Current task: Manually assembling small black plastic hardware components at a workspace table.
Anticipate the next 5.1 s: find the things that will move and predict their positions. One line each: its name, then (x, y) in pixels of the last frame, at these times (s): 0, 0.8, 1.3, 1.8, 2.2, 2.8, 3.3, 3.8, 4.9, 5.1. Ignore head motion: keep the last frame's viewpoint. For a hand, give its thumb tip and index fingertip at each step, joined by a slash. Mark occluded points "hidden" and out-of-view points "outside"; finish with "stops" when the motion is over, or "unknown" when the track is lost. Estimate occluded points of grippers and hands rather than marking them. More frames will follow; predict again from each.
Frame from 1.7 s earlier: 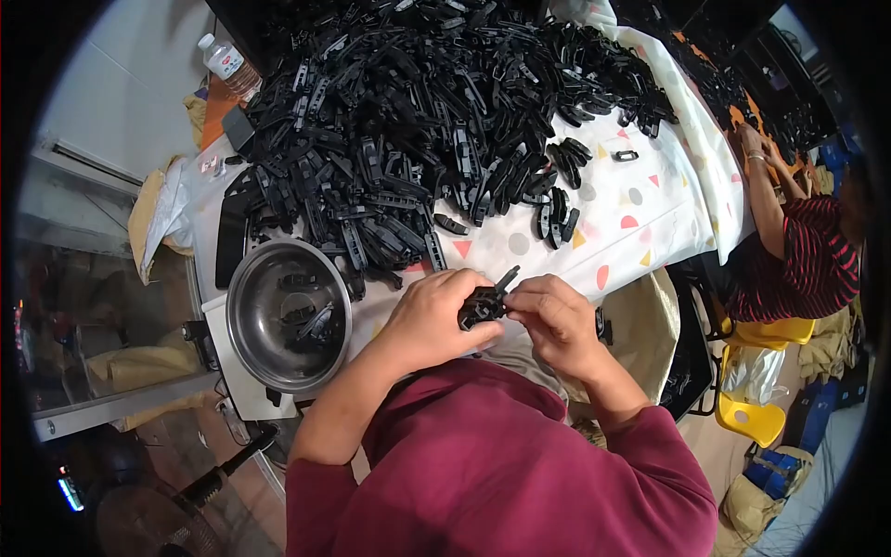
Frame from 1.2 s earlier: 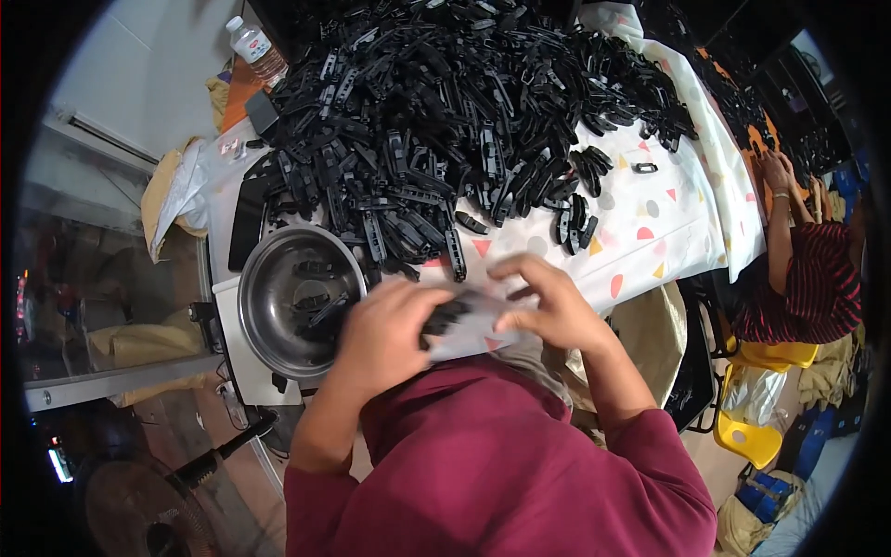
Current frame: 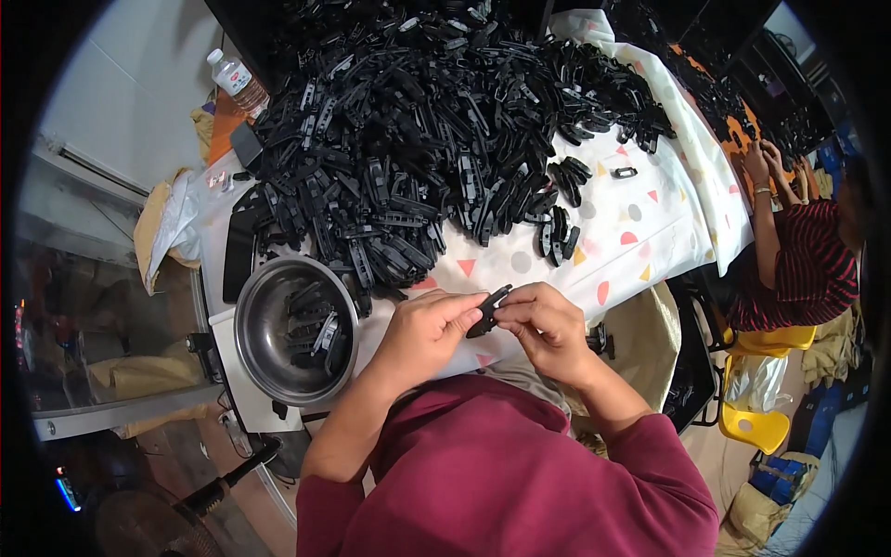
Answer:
long black plastic clip arm: hidden hidden hidden (460, 272) (485, 280) (469, 315) hidden hidden hidden hidden
short black plastic clip piece: hidden (544, 241) (534, 235) (510, 278) (480, 307) (471, 325) hidden hidden hidden hidden
short black plastic clip piece: hidden hidden hidden hidden hidden hidden (531, 233) (523, 271) (489, 230) (485, 228)
left hand: (477, 314)/(480, 297) (405, 266)/(404, 248) (411, 265)/(407, 256) (475, 268)/(462, 259) (500, 288)/(477, 280) (474, 348)/(471, 310) (342, 301)/(322, 280) (409, 229)/(403, 216) (442, 251)/(431, 227) (438, 226)/(417, 222)
right hand: (505, 322)/(499, 317) (546, 258)/(556, 240) (538, 244)/(547, 240) (520, 294)/(522, 277) (507, 308)/(502, 297) (489, 335)/(487, 295) (533, 247)/(540, 226) (535, 276)/(530, 263) (476, 252)/(497, 231) (477, 236)/(501, 227)

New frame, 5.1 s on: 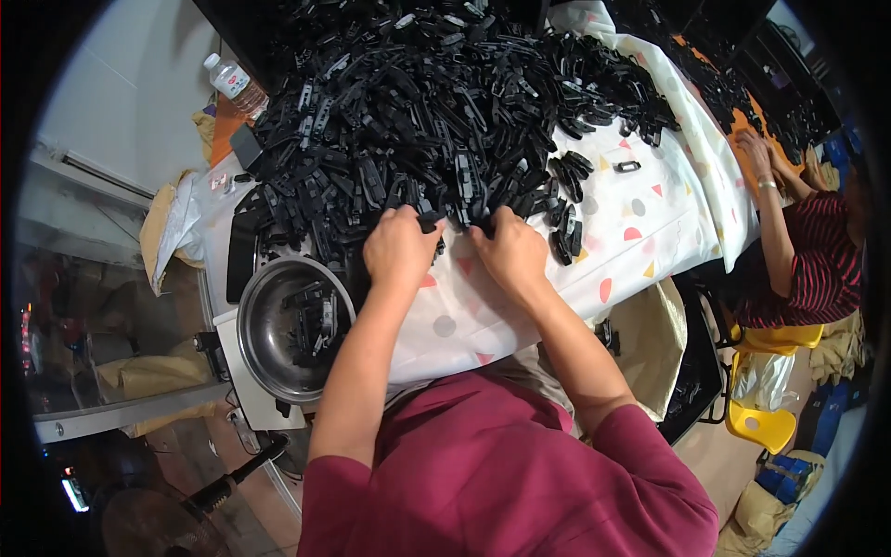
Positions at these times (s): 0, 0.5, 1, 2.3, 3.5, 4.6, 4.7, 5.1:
long black plastic clip arm: (429, 223) (437, 261) (475, 275) hidden hidden hidden hidden hidden
short black plastic clip piece: (484, 226) (512, 248) (475, 307) hidden hidden hidden hidden hidden
short black plastic clip piece: hidden hidden (554, 248) (557, 241) (489, 305) hidden hidden hidden
long black plastic clip arm: hidden hidden hidden hidden hidden (467, 252) (476, 262) (485, 270)
short black plastic clip piece: hidden hidden hidden hidden hidden (563, 253) (545, 259) (491, 293)
left hand: (437, 225)/(416, 221) (443, 252)/(432, 244) (469, 287)/(467, 274) (338, 317)/(318, 294) (485, 295)/(489, 274) (483, 258)/(464, 243) (490, 267)/(475, 247) (464, 254)/(468, 248)
right hand: (477, 234)/(501, 225) (508, 255)/(521, 243) (493, 310)/(500, 300) (555, 255)/(562, 232) (505, 307)/(516, 298) (564, 263)/(568, 253) (542, 269)/(552, 249) (511, 288)/(519, 285)

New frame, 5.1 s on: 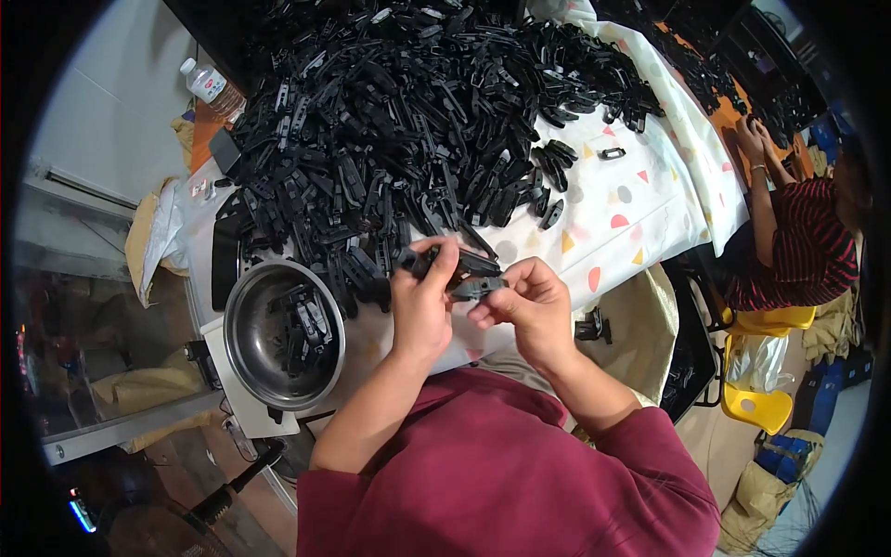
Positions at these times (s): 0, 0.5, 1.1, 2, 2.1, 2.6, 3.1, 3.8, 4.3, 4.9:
long black plastic clip arm: (471, 265) (473, 278) (281, 322) hidden hidden hidden hidden hidden hidden hidden
short black plastic clip piece: (477, 288) (481, 292) (283, 331) hidden hidden hidden hidden hidden hidden hidden
long black plastic clip arm: hidden hidden hidden (458, 258) (459, 259) (453, 294) (417, 276) hidden hidden hidden
short black plastic clip piece: (551, 213) (551, 213) (549, 214) (487, 272) (485, 275) (465, 309) (424, 287) hidden hidden hidden
long black plastic clip arm: hidden hidden hidden hidden hidden hidden hidden (478, 246) (482, 286) (466, 293)
short black plastic clip piece: hidden hidden hidden hidden hidden hidden hidden (516, 257) (482, 305) (465, 308)
left hand: (448, 250)/(452, 243) (471, 315)/(459, 269) (298, 319)/(274, 295) (439, 268)/(429, 260) (443, 273)/(431, 261) (462, 332)/(439, 288) (406, 283)/(410, 257) (471, 256)/(463, 247) (470, 320)/(449, 294) (452, 323)/(454, 281)
right hand: (497, 282)/(506, 279) (497, 298)/(506, 276) (550, 232)/(548, 208) (487, 281)/(481, 260) (487, 286)/(483, 263) (472, 316)/(487, 274) (510, 276)/(509, 242) (528, 261)/(520, 243) (510, 309)/(503, 287) (477, 330)/(493, 305)

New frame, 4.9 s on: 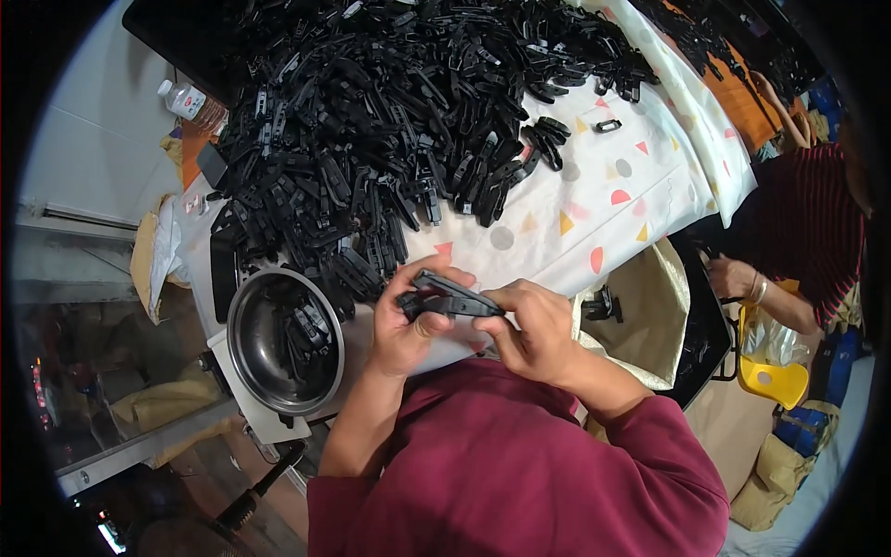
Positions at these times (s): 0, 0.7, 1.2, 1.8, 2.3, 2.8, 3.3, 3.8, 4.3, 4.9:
long black plastic clip arm: hidden (421, 206) (427, 236) (463, 260) (439, 287) hidden hidden hidden hidden hidden
short black plastic clip piece: hidden (492, 215) (473, 240) (466, 282) (451, 305) hidden hidden hidden hidden hidden
long black plastic clip arm: hidden hidden hidden hidden hidden hidden (436, 253) (441, 291) (393, 281) hidden
short black plastic clip piece: hidden hidden hidden (514, 221) (514, 221) (505, 218) (457, 270) (445, 314) (399, 292) hidden
left hand: (442, 324)/(444, 277) (423, 205)/(412, 204) (447, 232)/(436, 217) (474, 313)/(463, 251) (448, 326)/(428, 281) (378, 239)/(363, 243) (424, 262)/(403, 247) (435, 328)/(424, 288) (389, 290)/(381, 255) (429, 268)/(419, 264)
right hand: (472, 326)/(486, 299) (506, 224)/(494, 206) (488, 246)/(478, 221) (492, 283)/(489, 265) (469, 317)/(476, 274) (516, 225)/(513, 209) (471, 284)/(467, 244) (463, 324)/(471, 294) (467, 285)/(470, 251) (520, 236)/(522, 215)

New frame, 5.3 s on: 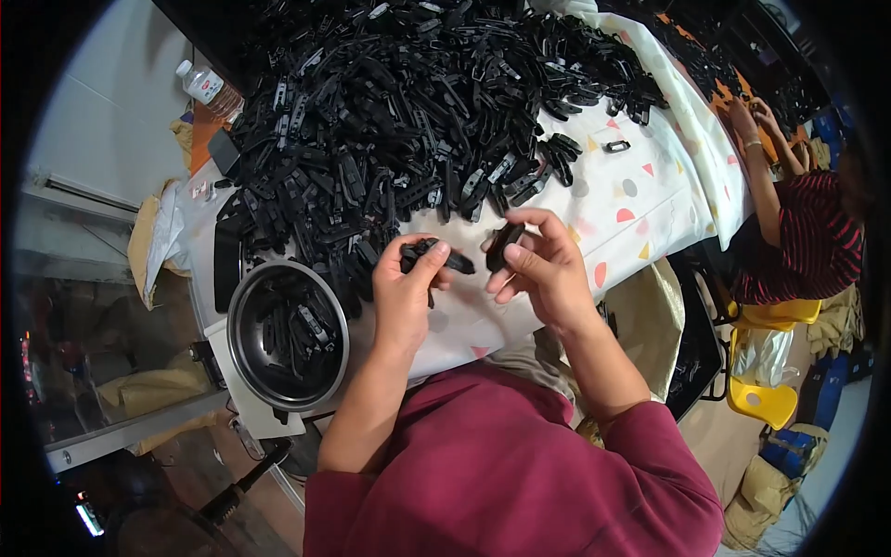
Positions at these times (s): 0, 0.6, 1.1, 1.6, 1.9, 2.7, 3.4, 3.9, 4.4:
long black plastic clip arm: (443, 256) (472, 272) (431, 291) hidden hidden hidden hidden hidden hidden
short black plastic clip piece: (505, 244) (479, 289) (439, 301) hidden hidden hidden hidden hidden hidden
long black plastic clip arm: hidden hidden hidden hidden (483, 229) (444, 321) hidden hidden hidden
short black plastic clip piece: (498, 245) (498, 245) (498, 245) (516, 243) (515, 255) (450, 328) hidden hidden hidden
long black plastic clip arm: hidden hidden hidden hidden hidden hidden hidden (468, 261) (452, 277)
short black plastic clip piece: hidden hidden hidden hidden hidden hidden (495, 218) (481, 280) (454, 289)
left hand: (442, 247)/(436, 242) (453, 327)/(440, 273) (409, 303)/(403, 275) (450, 180)/(435, 181) (478, 224)/(477, 219) (439, 343)/(433, 308) (420, 191)/(417, 181) (464, 279)/(447, 257) (444, 301)/(438, 262)
right hand: (507, 248)/(505, 221) (503, 288)/(502, 275) (462, 310)/(473, 279) (510, 251)/(514, 231) (528, 255)/(523, 231) (468, 322)/(475, 290) (510, 221)/(504, 204) (491, 290)/(495, 264) (461, 311)/(475, 271)

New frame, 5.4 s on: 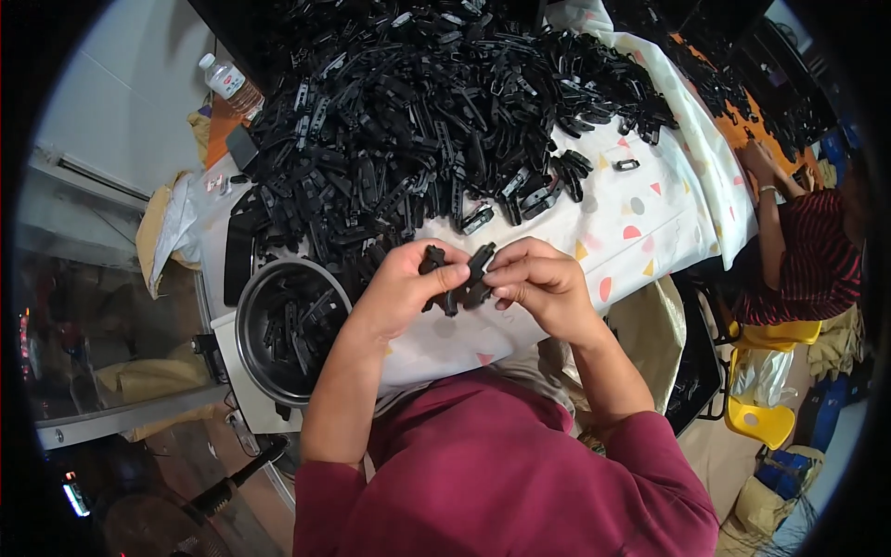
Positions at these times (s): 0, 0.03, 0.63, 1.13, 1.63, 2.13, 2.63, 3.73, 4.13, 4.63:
long black plastic clip arm: (476, 265) (479, 264) (471, 288) hidden hidden hidden hidden hidden hidden hidden
long black plastic clip arm: hidden hidden hidden hidden (469, 247) (473, 291) (454, 309) hidden hidden hidden
short black plastic clip piece: hidden hidden hidden (494, 235) (494, 263) (481, 308) (462, 317) hidden hidden hidden
long black plastic clip arm: hidden hidden hidden hidden hidden hidden hidden (463, 240) (489, 269) (478, 286)
short black plastic clip piece: hidden hidden hidden hidden (500, 225) (500, 225) (500, 225) (504, 260) (479, 295) (481, 293)
left hand: (457, 260)/(460, 251) (461, 268)/(464, 259) (470, 311)/(463, 278) (456, 193)/(448, 186) (466, 254)/(453, 242) (474, 315)/(456, 282) (464, 345)/(455, 300) (444, 238)/(445, 237) (477, 279)/(477, 269) (475, 305)/(474, 279)
right hand: (498, 283)/(493, 263) (497, 290)/(492, 271) (481, 304)/(485, 269) (502, 237)/(507, 226) (510, 261)/(509, 255) (497, 306)/(503, 299) (473, 332)/(497, 295) (519, 259)/(507, 243) (490, 299)/(500, 280) (491, 304)/(496, 270)

